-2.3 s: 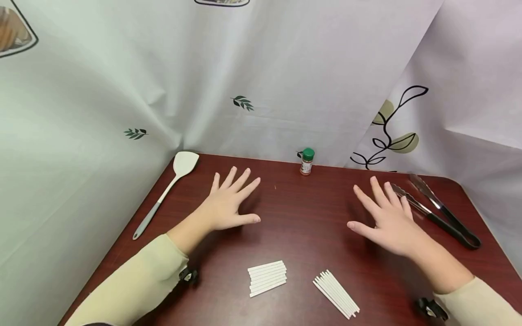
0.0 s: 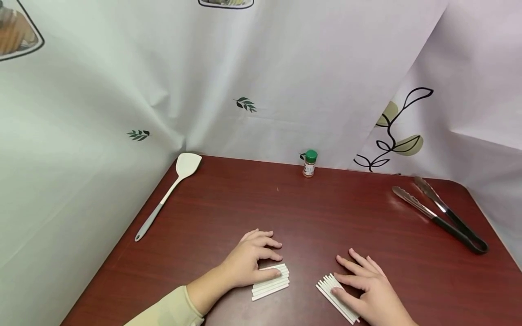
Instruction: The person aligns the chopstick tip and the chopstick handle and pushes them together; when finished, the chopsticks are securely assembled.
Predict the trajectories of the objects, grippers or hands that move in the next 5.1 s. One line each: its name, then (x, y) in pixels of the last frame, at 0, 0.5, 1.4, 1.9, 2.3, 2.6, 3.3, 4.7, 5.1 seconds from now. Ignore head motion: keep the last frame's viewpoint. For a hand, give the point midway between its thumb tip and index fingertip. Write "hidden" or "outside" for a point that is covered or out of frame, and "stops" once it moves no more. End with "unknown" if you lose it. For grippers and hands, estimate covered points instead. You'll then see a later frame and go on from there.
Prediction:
white chopstick handle: (270, 267) (271, 268) (267, 256) (275, 259) (284, 273) (287, 275) (291, 278) (293, 279) (296, 267)
white chopstick tip: (343, 290) (343, 290) (355, 273) (335, 264) (323, 279) (321, 283) (322, 283) (324, 282) (325, 266)
left hand: (277, 270) (278, 274) (276, 265) (284, 264) (293, 278) (295, 281) (297, 284) (300, 286) (291, 274)
right hand: (330, 289) (332, 289) (339, 275) (320, 264) (307, 278) (306, 284) (306, 284) (310, 289) (317, 274)

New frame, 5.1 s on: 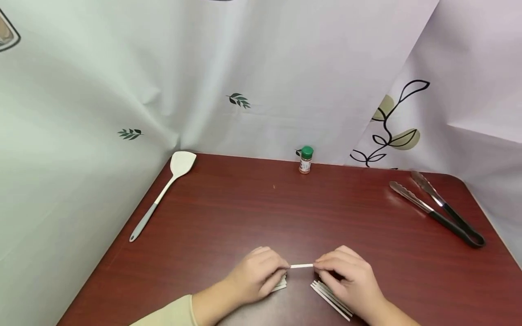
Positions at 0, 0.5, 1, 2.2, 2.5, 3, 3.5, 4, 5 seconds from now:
white chopstick handle: (290, 266) (279, 249) (280, 256) (268, 243) (264, 238) (257, 227) (247, 219) stops
white chopstick tip: (320, 264) (311, 243) (297, 225) (273, 216) (269, 212) (261, 202) (251, 196) stops
left hand: (286, 272) (272, 258) (276, 270) (268, 254) (264, 249) (256, 237) (245, 228) (245, 228) (244, 223)
right hand: (312, 273) (319, 244) (298, 215) (269, 212) (263, 213) (254, 204) (243, 197) (243, 195) (286, 210)

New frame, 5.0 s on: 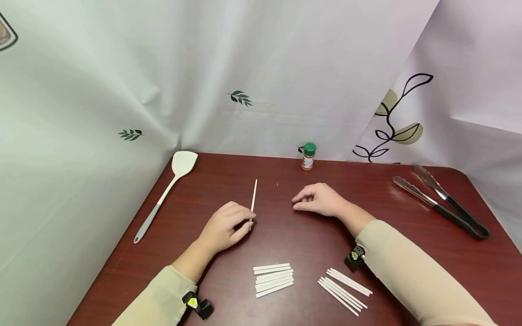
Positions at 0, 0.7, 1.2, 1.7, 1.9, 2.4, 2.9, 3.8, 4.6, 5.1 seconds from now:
white chopstick handle: (272, 266) (272, 266) (272, 266) (272, 266) (272, 266) (274, 268) (272, 263) (293, 291) (298, 300) (298, 300)
white chopstick tip: (352, 281) (352, 281) (352, 281) (352, 281) (352, 281) (351, 278) (355, 271) (336, 302) (341, 308) (341, 306)
left hand: (249, 222) (271, 248) (275, 257) (280, 271) (282, 275) (281, 273) (280, 269) (301, 297) (306, 306) (305, 305)
right hand: (290, 208) (327, 225) (340, 249) (330, 274) (330, 278) (329, 282) (335, 272) (319, 312) stops

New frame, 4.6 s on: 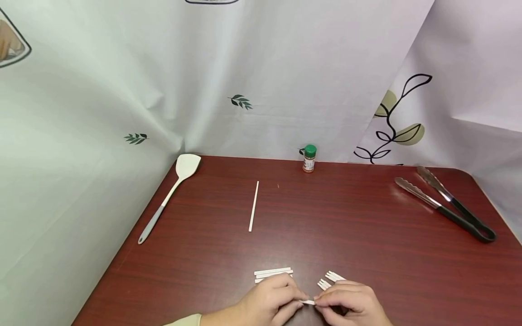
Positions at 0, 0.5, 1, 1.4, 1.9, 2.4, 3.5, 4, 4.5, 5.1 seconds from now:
white chopstick handle: (297, 301) (297, 301) (296, 301) (297, 278) (304, 250) (295, 238) (269, 223) (263, 221) stops
white chopstick tip: (333, 306) (332, 304) (331, 305) (336, 278) (331, 225) (306, 212) (272, 197) (267, 197) stops
left hand: (303, 306) (303, 305) (304, 307) (290, 283) (299, 264) (293, 252) (269, 236) (262, 233) (262, 233) (272, 246)
right hand: (317, 312) (315, 310) (313, 313) (329, 283) (334, 219) (307, 211) (268, 199) (262, 197) (261, 196) (303, 196)

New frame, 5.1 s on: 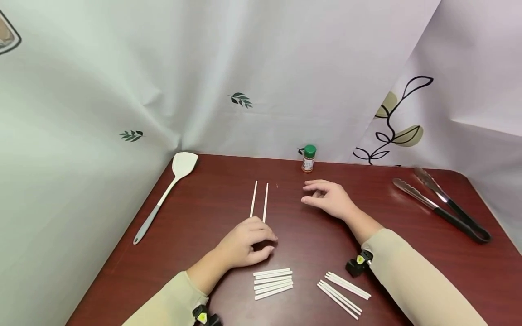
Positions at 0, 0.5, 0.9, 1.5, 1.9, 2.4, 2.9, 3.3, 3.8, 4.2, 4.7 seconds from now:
white chopstick handle: (272, 272) (272, 272) (272, 272) (273, 273) (275, 279) (276, 285) (271, 288) (271, 287) (276, 267) (283, 265) (300, 283)
white chopstick tip: (350, 283) (350, 283) (350, 283) (344, 283) (345, 283) (346, 283) (348, 285) (349, 272) (346, 272) (343, 281) (338, 292)
left hand: (272, 247) (275, 269) (275, 274) (274, 281) (275, 288) (276, 293) (271, 296) (273, 292) (275, 271) (286, 270) (300, 290)
right hand: (302, 196) (335, 218) (330, 269) (325, 285) (326, 283) (331, 287) (333, 290) (332, 273) (331, 275) (323, 285) (324, 301)

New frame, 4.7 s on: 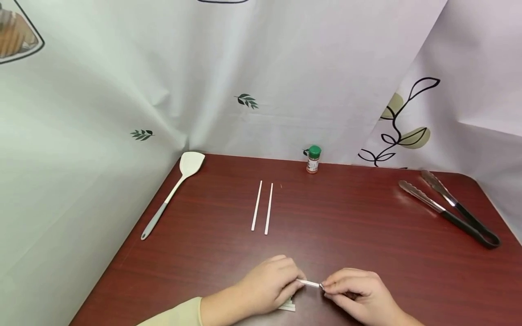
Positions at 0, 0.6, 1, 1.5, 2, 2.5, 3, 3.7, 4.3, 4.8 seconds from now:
white chopstick handle: (303, 282) (304, 284) (305, 285) (306, 291) (305, 289) (301, 266) (305, 271) (310, 269) (305, 269) (301, 269)
white chopstick tip: (340, 292) (341, 291) (343, 290) (341, 293) (340, 291) (340, 276) (343, 258) (327, 234) (313, 231) (306, 234)
left hand: (302, 288) (304, 291) (304, 292) (305, 297) (304, 294) (298, 268) (301, 283) (307, 284) (304, 283) (300, 283)
right hand: (326, 299) (324, 301) (324, 297) (321, 304) (321, 300) (328, 280) (344, 259) (329, 232) (312, 231) (302, 234)

